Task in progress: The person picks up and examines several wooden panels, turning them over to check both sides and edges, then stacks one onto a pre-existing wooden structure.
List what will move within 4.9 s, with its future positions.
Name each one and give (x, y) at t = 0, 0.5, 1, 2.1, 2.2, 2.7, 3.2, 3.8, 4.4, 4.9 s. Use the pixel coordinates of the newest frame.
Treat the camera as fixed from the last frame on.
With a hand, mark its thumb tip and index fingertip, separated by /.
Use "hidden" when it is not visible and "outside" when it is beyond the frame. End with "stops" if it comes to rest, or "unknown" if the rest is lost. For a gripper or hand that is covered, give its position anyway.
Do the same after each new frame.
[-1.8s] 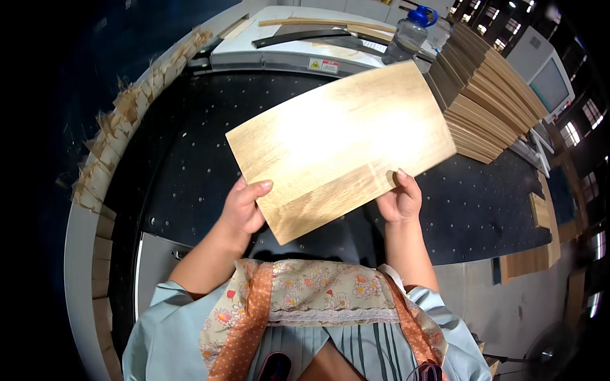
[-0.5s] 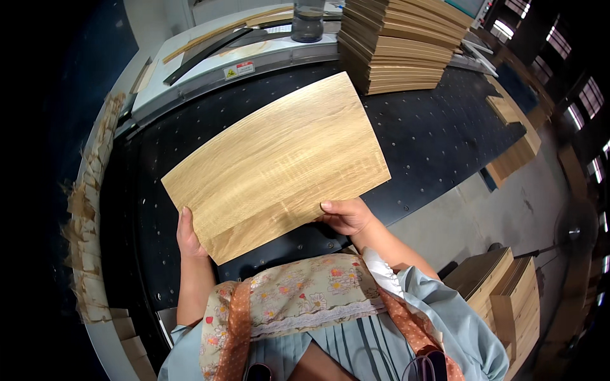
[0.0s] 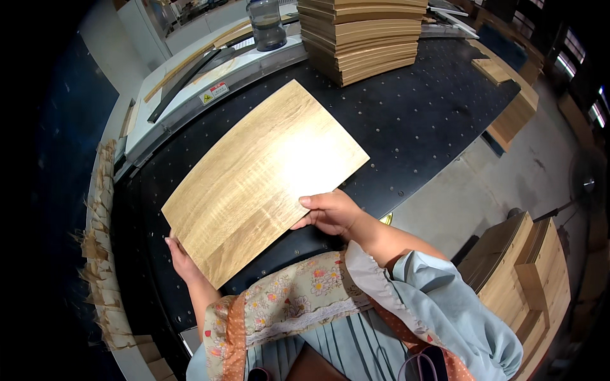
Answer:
light oak wooden panel: (262, 177) (219, 133) (231, 162) (234, 166) (232, 166) (221, 161) (210, 158) (198, 183) (302, 131) (207, 145)
light oak wooden panel with drilled holes: hidden hidden hidden hidden hidden hidden (131, 188) (131, 188) (225, 125) (233, 219)
left hand: (171, 236)/(176, 220) (182, 249)/(167, 229) (186, 250)/(191, 228) (154, 250)/(178, 215) (153, 248)/(177, 212) (141, 193)/(179, 164) (159, 187)/(177, 163) (240, 225)/(248, 216) (214, 164)/(203, 153) (241, 283)/(231, 269)
right hand: (303, 198)/(289, 191) (312, 138)/(272, 111) (286, 205)/(269, 181) (291, 194)/(273, 178) (292, 191)/(274, 177) (314, 166)/(292, 148) (316, 170)/(294, 150) (362, 128)/(311, 127) (372, 155)/(368, 141) (248, 135)/(248, 129)

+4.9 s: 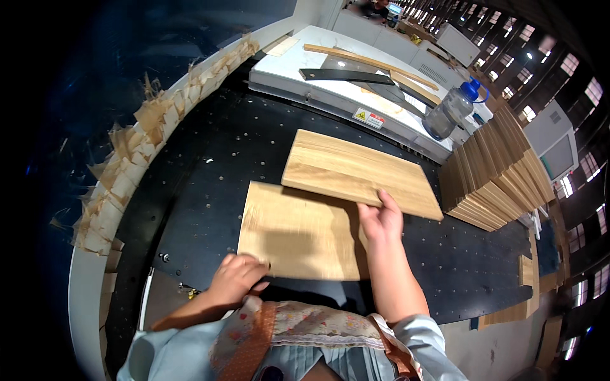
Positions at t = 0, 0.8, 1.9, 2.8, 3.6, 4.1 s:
light oak wooden panel: (362, 173) (284, 136) (266, 112) (269, 114) (300, 132) hidden
light oak wooden panel with drilled holes: (305, 233) (306, 271) (306, 271) (306, 271) (313, 260) (297, 246)
left hand: (265, 287)/(267, 270) (301, 207)/(313, 180) (300, 145)/(303, 124) (297, 143)/(300, 125) (283, 287)/(311, 270) (282, 296)/(296, 268)
right hand: (381, 190)/(380, 180) (422, 262)/(426, 255) (403, 309)/(412, 303) (400, 311)/(410, 303) (357, 333)/(377, 306) (372, 303)/(380, 280)

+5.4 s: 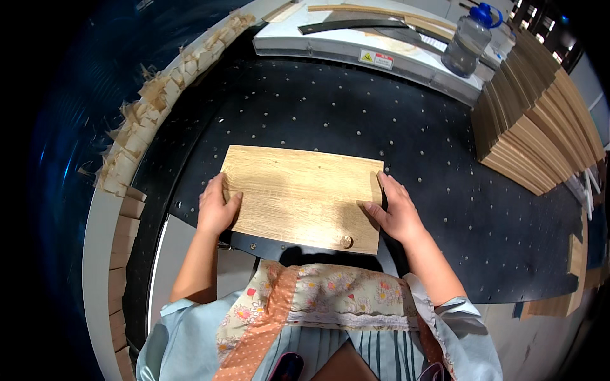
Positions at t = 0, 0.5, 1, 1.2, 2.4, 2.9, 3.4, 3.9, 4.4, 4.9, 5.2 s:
light oak wooden panel with drilled holes: (303, 197) (334, 171) (354, 138) (359, 134) (345, 205) (359, 178) (348, 224) (341, 172) (350, 155) (363, 158) (386, 144)
left hand: (236, 195)/(222, 174) (232, 183)/(221, 160) (214, 180)/(190, 120) (219, 179)/(191, 109) (270, 192)/(265, 173) (223, 179)/(228, 146) (178, 173)/(228, 149) (124, 158)/(172, 151) (124, 263)/(153, 233) (124, 264)/(158, 225) (125, 156)/(156, 110)
right hand: (367, 205)/(382, 174) (443, 196)/(456, 160) (510, 234)/(527, 192) (501, 226)/(517, 191) (416, 233)/(430, 215) (469, 242)/(493, 221) (479, 263)/(494, 232) (487, 233)/(484, 221) (524, 210)/(514, 180) (523, 236)/(536, 215) (535, 250)/(553, 232)

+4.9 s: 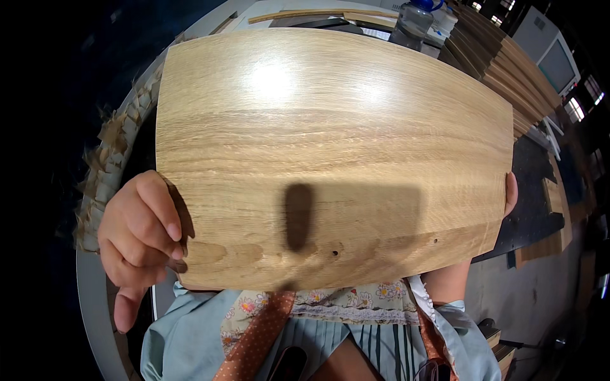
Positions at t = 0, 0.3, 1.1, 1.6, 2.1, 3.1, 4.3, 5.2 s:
light oak wooden panel with drilled holes: (338, 157) (360, 140) (512, 323) (508, 265) (346, 182) (338, 197) (302, 198) (304, 202)
left hand: (136, 326)/(159, 274) (105, 207)/(132, 148) (449, 14)/(535, 37) (496, 134)/(523, 44) (207, 115)/(252, 111) (261, 261)/(250, 262) (221, 153)/(221, 147) (233, 191)/(226, 171)
right hand: (500, 191)/(506, 170) (515, 199)/(526, 180) unknown

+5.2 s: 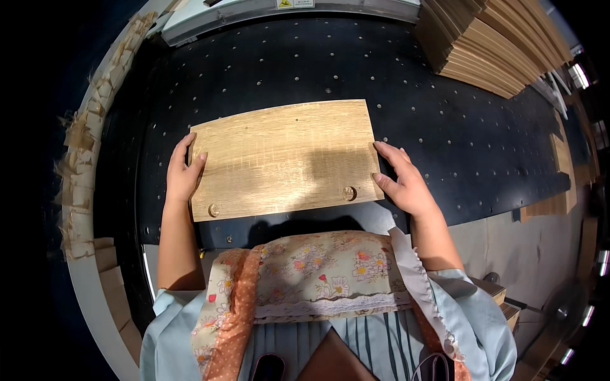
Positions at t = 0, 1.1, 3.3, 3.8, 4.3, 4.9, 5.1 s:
light oak wooden panel with drilled holes: (284, 159) (265, 208) stops
light oak wooden panel: hidden hidden (423, 34) (329, 66) (323, 94) (331, 84) (334, 90)
left hand: (204, 156)/(195, 135) (203, 162)/(194, 139) (207, 121)/(217, 95) (223, 116)/(235, 74) (229, 147)/(243, 96) (187, 143)/(204, 102) (182, 139)/(198, 104)

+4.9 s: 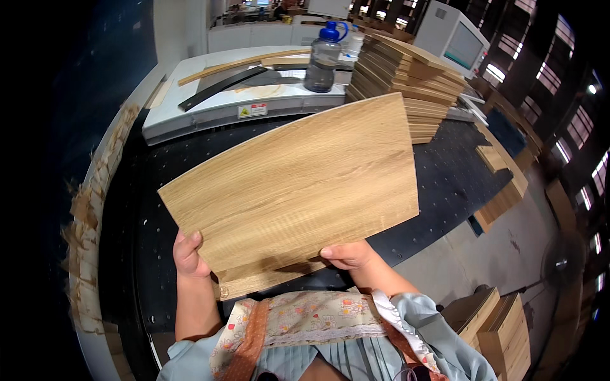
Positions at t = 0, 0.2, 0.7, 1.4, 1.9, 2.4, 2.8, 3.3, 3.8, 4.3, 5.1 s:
light oak wooden panel: hidden hidden hidden (247, 132) (247, 132) (247, 132) (249, 141) (248, 148) (249, 262) (262, 269) (262, 269)
light oak wooden panel: (300, 183) (299, 186) (298, 180) (296, 195) (270, 151) (299, 179) (335, 181) (352, 180) (336, 171) (297, 174) (190, 173)
left hand: (198, 235)/(202, 204) (190, 233)/(194, 206) (184, 226)/(194, 206) (213, 227)/(203, 199) (202, 200)/(204, 180) (230, 194)/(239, 180) (219, 176)/(216, 165) (217, 176)/(217, 173) (197, 280)/(187, 283) (238, 265)/(244, 236) (202, 197)/(203, 169)
right hand: (324, 252)/(311, 216) (316, 257)/(302, 224) (309, 255)/(297, 233) (336, 213)/(315, 209) (347, 197)/(324, 185) (346, 211)/(330, 188) (367, 213)/(356, 200) (378, 210)/(370, 198) (356, 198)/(345, 188) (300, 204)/(285, 199) (348, 193)/(341, 186)

